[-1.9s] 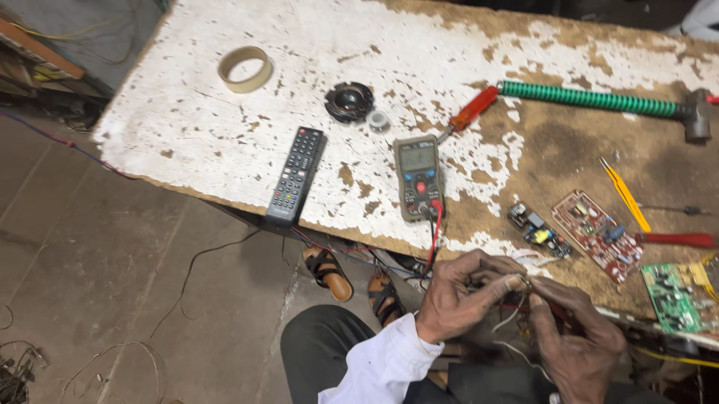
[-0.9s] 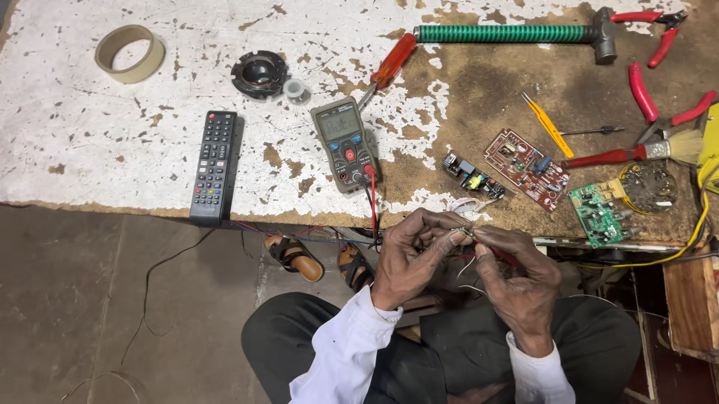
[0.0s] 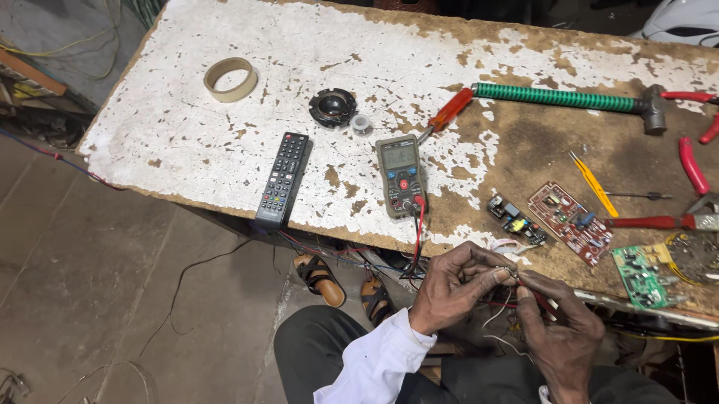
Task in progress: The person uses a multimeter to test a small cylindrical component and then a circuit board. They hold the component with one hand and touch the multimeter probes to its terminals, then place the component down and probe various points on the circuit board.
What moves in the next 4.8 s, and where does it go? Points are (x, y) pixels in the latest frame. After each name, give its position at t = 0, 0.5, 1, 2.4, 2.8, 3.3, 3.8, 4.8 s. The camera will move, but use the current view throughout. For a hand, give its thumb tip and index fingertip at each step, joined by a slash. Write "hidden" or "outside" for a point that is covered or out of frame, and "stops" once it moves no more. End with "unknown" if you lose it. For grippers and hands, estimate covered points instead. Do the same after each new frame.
small cylindrical component: (512, 273) (524, 285) (521, 297) (522, 281) (522, 283) (528, 284) (521, 283) (520, 283)
red multimeter probe: (546, 304) (536, 302) (551, 337) (566, 321) hidden hidden hidden hidden
left hand: (499, 275)/(501, 267) (509, 289)/(509, 281) (513, 301)/(515, 293) (508, 288)/(517, 278) stops
right hand: (522, 294)/(526, 278) (534, 307)/(542, 289) (518, 317)/(525, 303) (538, 309)/(559, 295) (530, 305)/(539, 283) (538, 305)/(547, 284) (534, 304)/(541, 280) (532, 309)/(537, 285)

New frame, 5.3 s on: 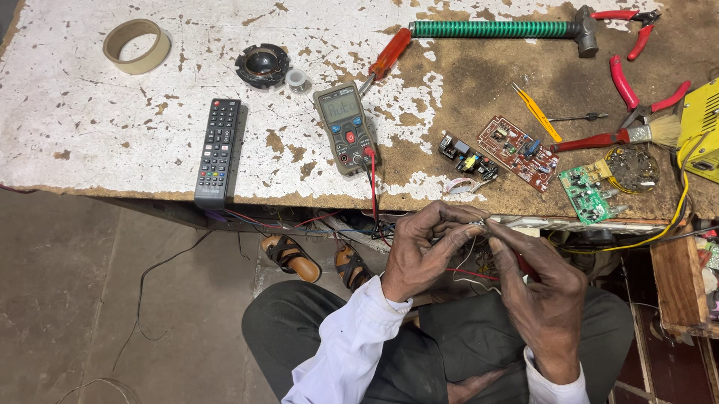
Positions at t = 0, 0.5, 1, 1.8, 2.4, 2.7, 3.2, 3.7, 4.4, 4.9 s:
small cylindrical component: (479, 223) (477, 223) (479, 221) (477, 227) (462, 198) (454, 182) (443, 161) stops
red multimeter probe: (521, 269) (520, 269) (521, 271) (484, 291) (467, 301) hidden hidden hidden hidden hidden
reddish-brown circuit board with blue components: (518, 153) (518, 153) (518, 153) (518, 153) (518, 153) (518, 153) (518, 153) (514, 147) (569, 213) (441, 234)
left hand: (468, 230)/(472, 220) (469, 229)/(472, 222) (469, 228)/(475, 219) (469, 232)/(471, 221) (471, 235)/(472, 227) (458, 195)/(455, 186) (448, 182)/(452, 160) (535, 164)/(547, 156) (573, 253)/(580, 236) (439, 268)/(463, 257)
right hand: (494, 247)/(494, 224) (493, 248)/(494, 221) (496, 248)/(496, 220) (490, 252)/(489, 224) (475, 308)/(475, 293) (455, 309)/(454, 295) (451, 315)/(449, 302) (454, 309)/(453, 295) (490, 319)/(489, 307) (506, 222)/(547, 172)

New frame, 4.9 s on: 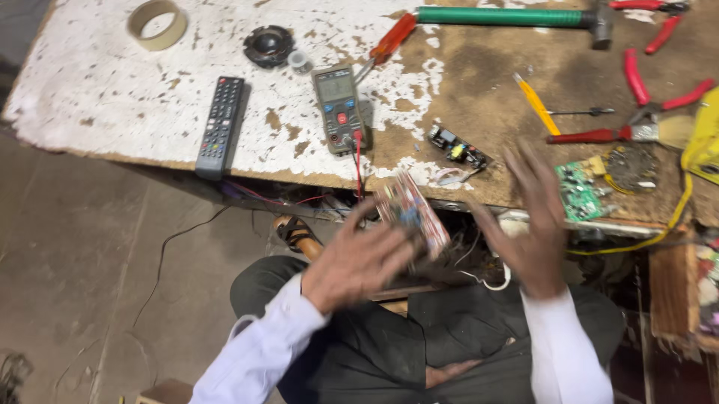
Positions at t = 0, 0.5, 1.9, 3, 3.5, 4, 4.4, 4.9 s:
red multimeter probe: hidden hidden hidden hidden (486, 317) (536, 361) (474, 328) (449, 282)
reddish-brown circuit board with blue components: (411, 215) (449, 167) (449, 163) stops
brown circuit board with ribbon cable: (460, 149) (555, 162) (555, 147) stops
left hand: (399, 246)/(422, 237) (434, 202)/(458, 189) (438, 212)/(449, 184) (423, 279)/(427, 270) (429, 261)/(434, 273) (400, 354)/(437, 336) (456, 312)/(472, 293) (441, 287)/(466, 261)
right hand: (471, 207)/(509, 157) (557, 171)/(581, 146) (438, 219)/(447, 194) (410, 264)/(418, 257) (480, 321)/(487, 323) (521, 311)/(535, 299) (455, 288)/(474, 267) (480, 316)/(494, 299)

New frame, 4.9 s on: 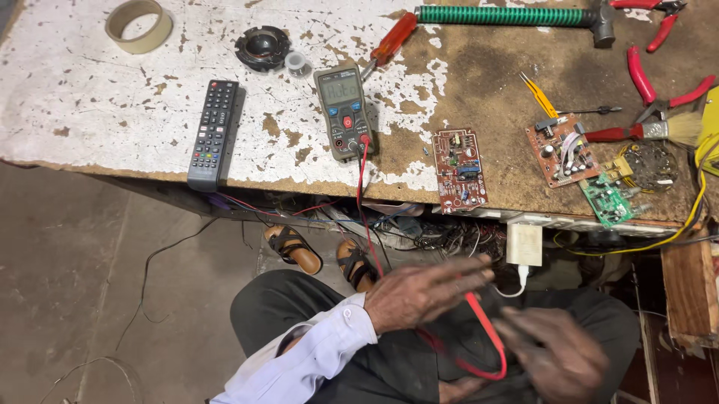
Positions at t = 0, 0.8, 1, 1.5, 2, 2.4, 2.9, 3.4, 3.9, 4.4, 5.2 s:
red multimeter probe: (472, 299) (400, 215) (390, 203) (418, 180) (420, 166) (418, 165) (429, 173) (426, 189) (424, 185) (440, 190) (446, 187)
black multimeter probe: hidden (634, 208) (601, 201) (536, 198) (515, 202) (540, 192) (543, 193) (553, 197) (547, 198) (546, 203) (532, 201)
reddish-brown circuit board with blue components: (460, 171) (460, 171) (460, 171) (460, 171) (461, 167) (469, 161) (472, 160) (467, 162) stops
left hand: (463, 303)/(490, 277) (417, 211)/(421, 192) (420, 203)/(423, 187) (444, 188)/(438, 179) (444, 170)/(436, 166) (449, 176)/(451, 174) (457, 186)/(457, 179) (451, 202)/(451, 190) (455, 195)/(446, 181) (467, 205)/(463, 187) (463, 204)/(455, 183)
right hand: (503, 331)/(518, 313) (521, 245)/(528, 227) (534, 226)/(541, 209) (505, 208)/(504, 192) (486, 203)/(486, 185) (511, 198)/(511, 186) (506, 199)/(505, 183) (516, 197)/(515, 186) (510, 199)/(510, 189) (503, 201)/(508, 189) (504, 208)/(504, 193)

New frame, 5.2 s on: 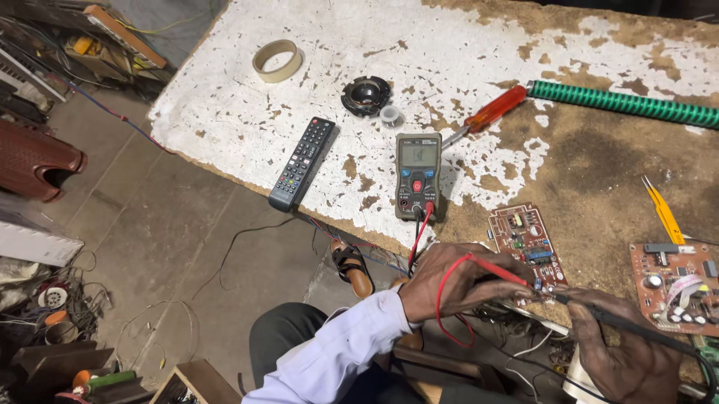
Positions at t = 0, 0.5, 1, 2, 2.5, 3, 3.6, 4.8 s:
red multimeter probe: (501, 272) (500, 271) (498, 271) (499, 273) (498, 272) (477, 250) (480, 249) (490, 248)
black multimeter probe: (616, 321) (620, 323) (617, 324) (617, 323) (618, 323) (627, 331) (598, 336) (625, 330)
left hand: (515, 299)/(515, 269) (516, 299)/(517, 271) (516, 299)/(515, 268) (517, 299)/(519, 272) (516, 299)/(516, 270) (509, 276)/(512, 268) (510, 273)/(516, 264) (520, 265)/(488, 258)
right hand: (575, 314)/(580, 297) (575, 318)/(582, 300) (575, 319)/(579, 301) (575, 318)/(580, 299) (576, 316)/(583, 301) (583, 321)/(590, 307) (551, 315)/(561, 300) (579, 304)/(588, 291)

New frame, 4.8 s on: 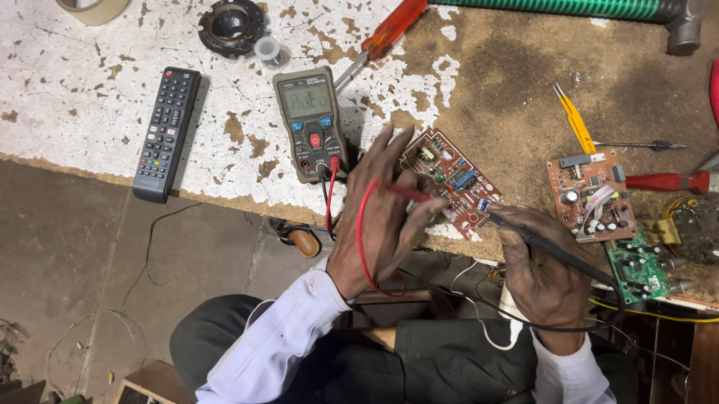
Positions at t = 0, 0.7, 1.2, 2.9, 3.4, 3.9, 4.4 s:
red multimeter probe: (407, 193) (403, 206) (408, 205) hidden hidden hidden (397, 236)
black multimeter probe: (547, 246) (546, 247) (544, 248) (584, 258) (582, 258) (580, 259) (558, 252)
reddish-brown circuit board with blue components: (452, 182) (441, 200) stops
left hand: (441, 205)/(406, 204) (432, 227)/(431, 205) (438, 229)/(437, 206) unknown
right hand: (503, 229)/(510, 214) (499, 241)/(504, 227) (496, 240)/(499, 226) (535, 246)/(544, 230) (528, 242)/(539, 229) (527, 245)/(537, 228) (512, 239)/(517, 225)

